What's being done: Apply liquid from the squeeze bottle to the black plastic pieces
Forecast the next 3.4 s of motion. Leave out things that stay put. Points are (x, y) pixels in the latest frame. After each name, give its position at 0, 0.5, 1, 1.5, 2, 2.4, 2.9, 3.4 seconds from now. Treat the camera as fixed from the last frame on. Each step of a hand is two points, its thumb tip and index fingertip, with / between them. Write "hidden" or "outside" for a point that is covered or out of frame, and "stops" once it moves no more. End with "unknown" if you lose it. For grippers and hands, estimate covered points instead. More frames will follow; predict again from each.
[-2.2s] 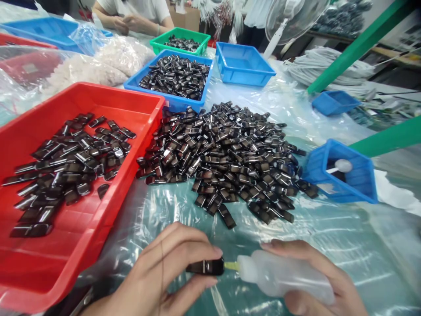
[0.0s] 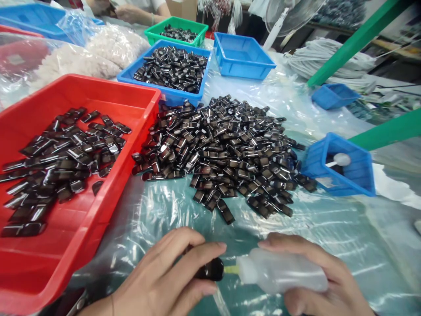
translucent squeeze bottle with yellow tip: (280, 272) (289, 220) (270, 222) stops
black plastic piece: (210, 269) (170, 222) (169, 227) (183, 236) (191, 249) (199, 259) hidden hidden
small white plastic insert: hidden (194, 216) (197, 226) (201, 238) (206, 255) hidden hidden hidden
left hand: (211, 284)/(223, 249) (172, 226)/(189, 211) (171, 227)/(181, 212) (186, 247)/(198, 229) (194, 256)/(204, 238) (192, 259)/(210, 243) unknown
right hand: (282, 300)/(262, 248) (277, 231)/(276, 209) (244, 278)/(213, 248) (209, 220)/(203, 226) (210, 249)/(209, 255) (209, 260)/(210, 247) outside (282, 226)/(297, 195)

